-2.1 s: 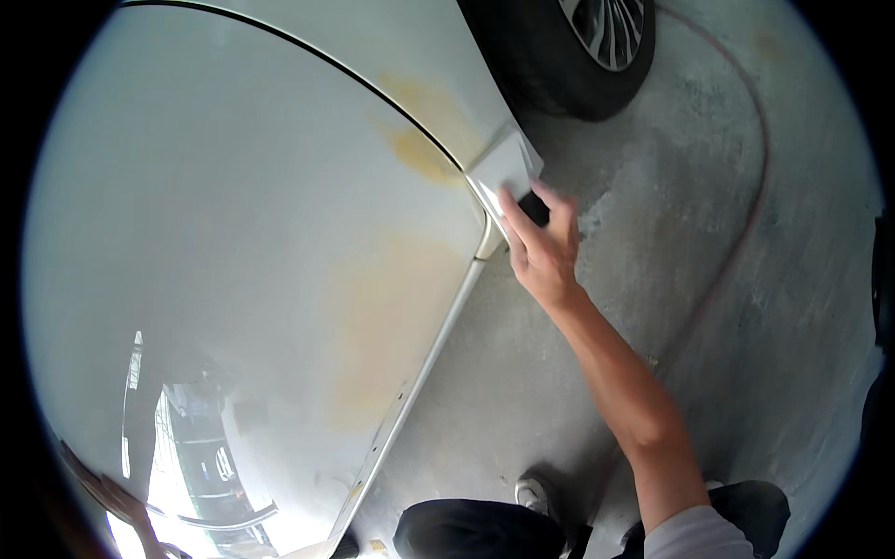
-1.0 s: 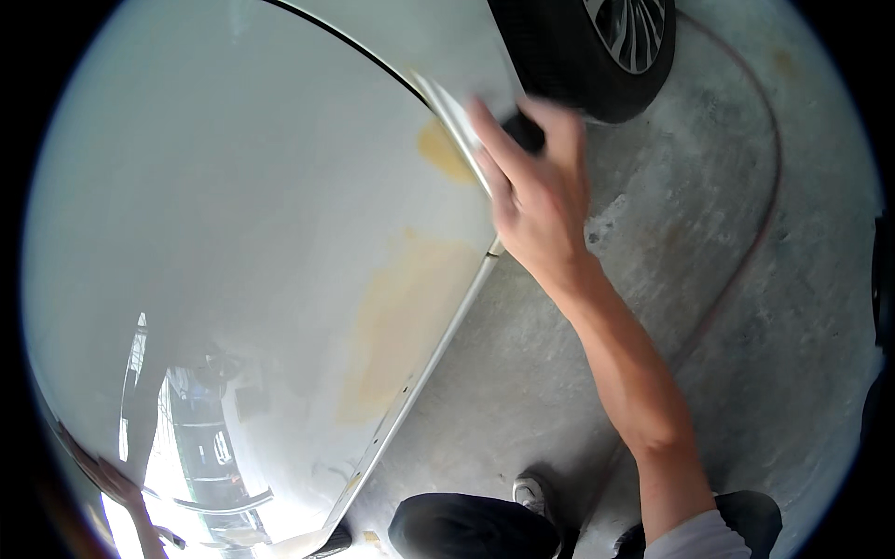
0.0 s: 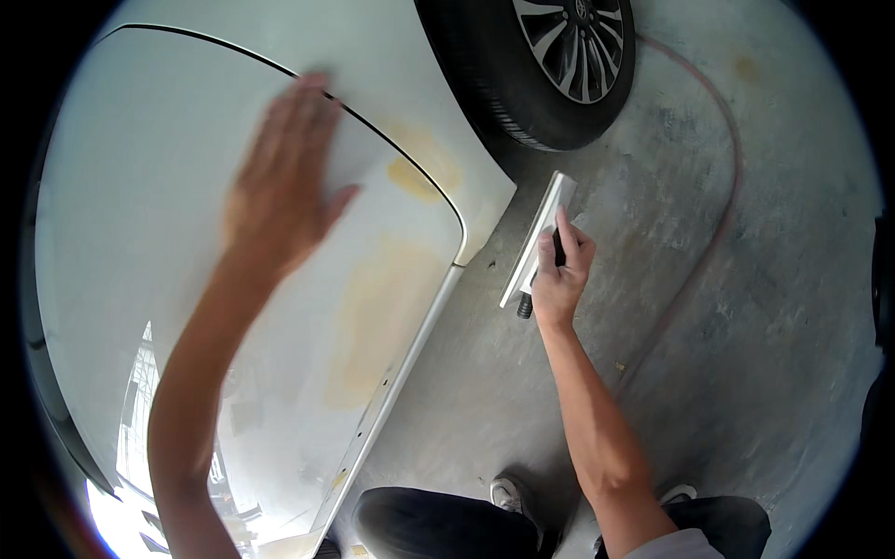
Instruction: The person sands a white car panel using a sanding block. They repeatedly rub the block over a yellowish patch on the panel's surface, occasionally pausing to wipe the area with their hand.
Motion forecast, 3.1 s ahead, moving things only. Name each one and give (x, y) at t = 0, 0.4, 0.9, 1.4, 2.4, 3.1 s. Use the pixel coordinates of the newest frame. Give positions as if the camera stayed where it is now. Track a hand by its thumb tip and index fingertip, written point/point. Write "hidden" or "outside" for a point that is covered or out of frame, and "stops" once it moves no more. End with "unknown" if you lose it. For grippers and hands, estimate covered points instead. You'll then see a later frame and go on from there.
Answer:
white sanding block with black handle: (545, 240) (541, 273) (521, 271) (521, 272) (443, 168) (513, 313)
left hand: (339, 200)/(333, 114) (447, 269)/(450, 208) (486, 320)/(481, 259) (283, 373)/(260, 325) (119, 389)/(98, 348) (438, 318)/(439, 247)
right hand: (544, 240)/(557, 213) (551, 251)/(554, 237) (554, 246)/(517, 257) (536, 223)/(534, 211) (431, 165)/(446, 116) (489, 274)/(472, 265)

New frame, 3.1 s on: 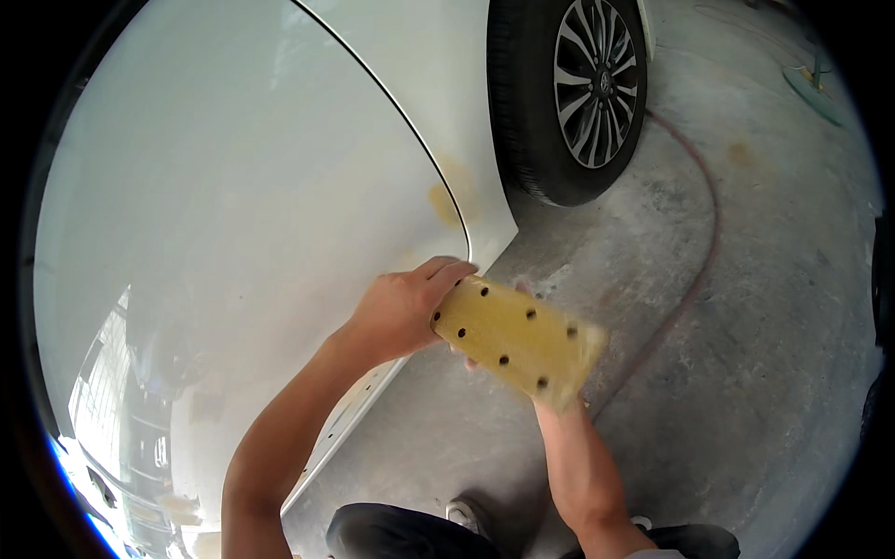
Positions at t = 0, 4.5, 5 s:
white sanding block with black handle: (517, 341) (481, 274) (479, 242)
right hand: (503, 304)/(484, 294) (468, 277)/(482, 252) (462, 258)/(476, 230)

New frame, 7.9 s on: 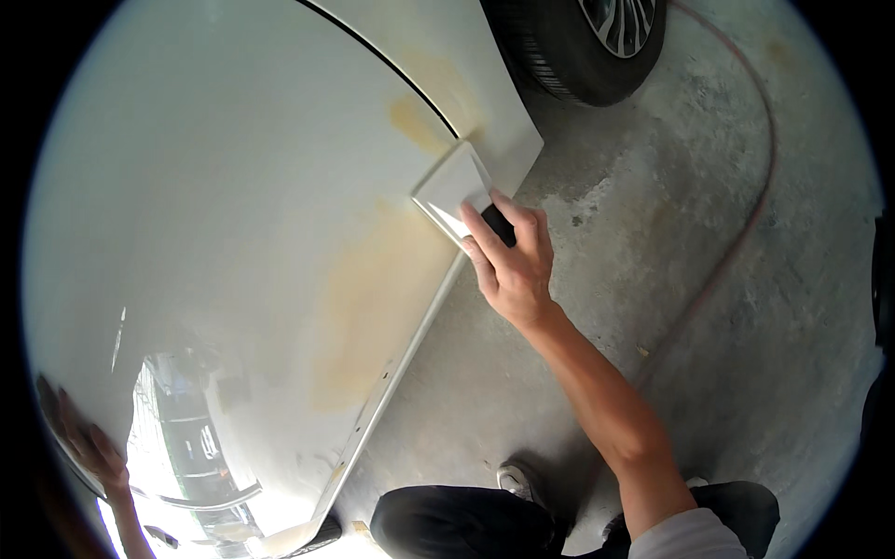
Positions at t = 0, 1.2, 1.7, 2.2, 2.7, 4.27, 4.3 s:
white sanding block with black handle: (475, 210) (421, 203) (392, 155) (436, 201) (441, 215) (461, 216) (462, 217)
right hand: (467, 235)/(463, 206) (418, 233)/(399, 197) (394, 191)/(366, 158) (436, 230)/(418, 205) (447, 244)/(424, 226) (453, 232)/(431, 221) (459, 237)/(438, 228)

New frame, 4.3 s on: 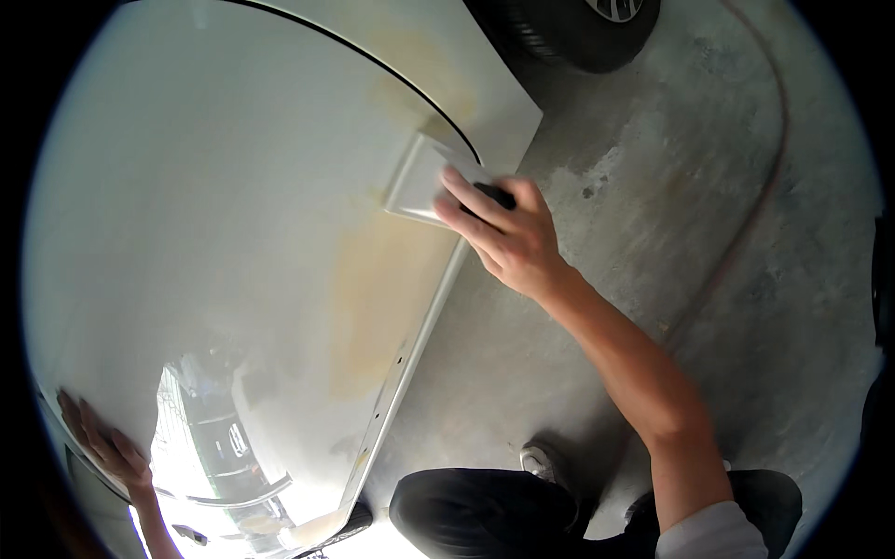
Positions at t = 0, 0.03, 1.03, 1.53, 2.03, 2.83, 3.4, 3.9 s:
white sanding block with black handle: (461, 193) (462, 194) (419, 145) (388, 134) (438, 169) (561, 235) (588, 240) (550, 265)
right hand: (455, 210)/(429, 201) (462, 215)/(437, 207) (428, 179)/(393, 156) (399, 170)/(348, 147) (441, 202)/(418, 172) (567, 217)/(584, 191) (609, 216)/(616, 201) (568, 236)/(571, 225)

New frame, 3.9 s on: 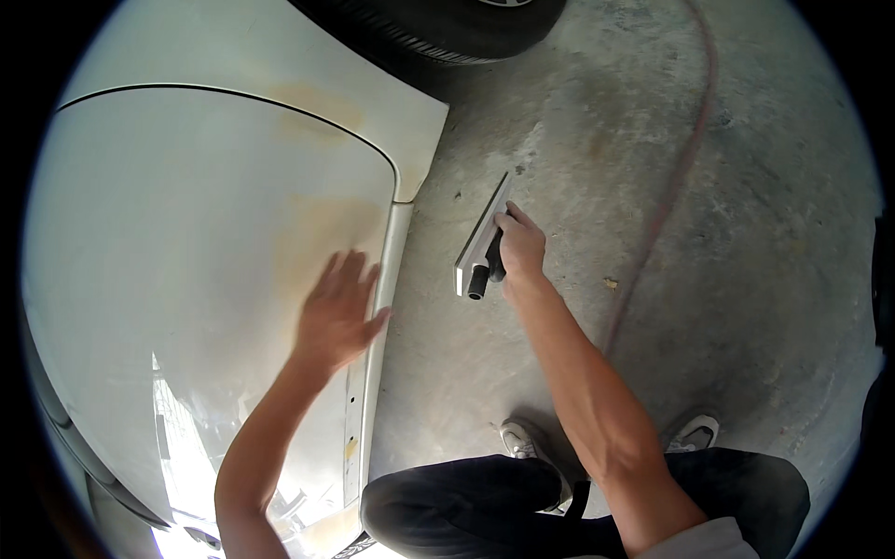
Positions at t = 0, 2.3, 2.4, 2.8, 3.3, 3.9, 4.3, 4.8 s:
white sanding block with black handle: (487, 243) (476, 230) (485, 248) (505, 279) (490, 207) (451, 198) (447, 217) (446, 194)
right hand: (496, 212)/(505, 203) (474, 218)/(471, 185) (477, 219)/(476, 197) (504, 241)/(481, 260) (463, 210)/(486, 168) (438, 192)/(432, 155) (437, 205)/(429, 171) (438, 189)/(427, 154)

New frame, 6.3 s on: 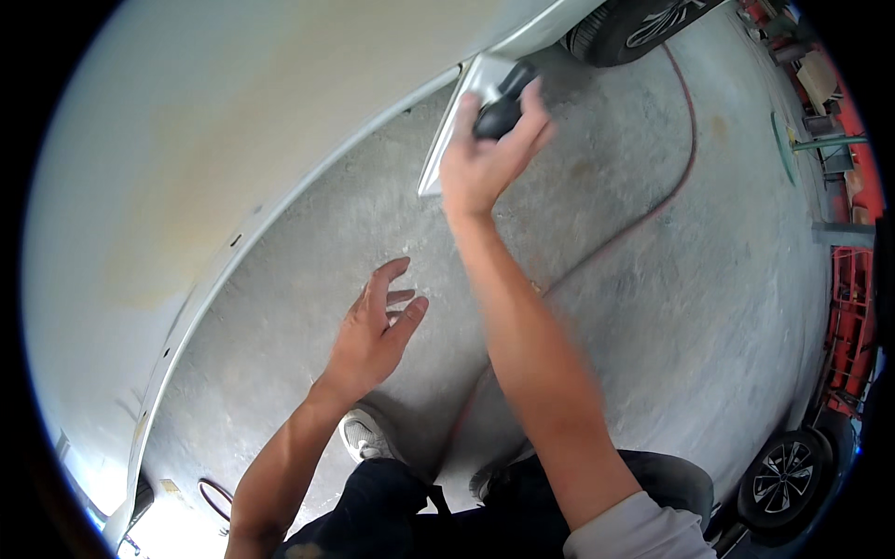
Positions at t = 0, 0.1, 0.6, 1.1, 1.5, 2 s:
white sanding block with black handle: (478, 123) (486, 124) (514, 120) (502, 118) (488, 127) (481, 122)
left hand: (416, 303)/(401, 263) (415, 300)/(401, 262) (418, 297)/(403, 259) (417, 302)/(404, 265) (394, 295)/(381, 263) (388, 296)/(380, 264)
right hand: (477, 93)/(539, 74) (479, 98)/(537, 76) (492, 102)/(543, 67) (473, 108)/(522, 72) (466, 115)/(530, 91) (457, 111)/(516, 92)

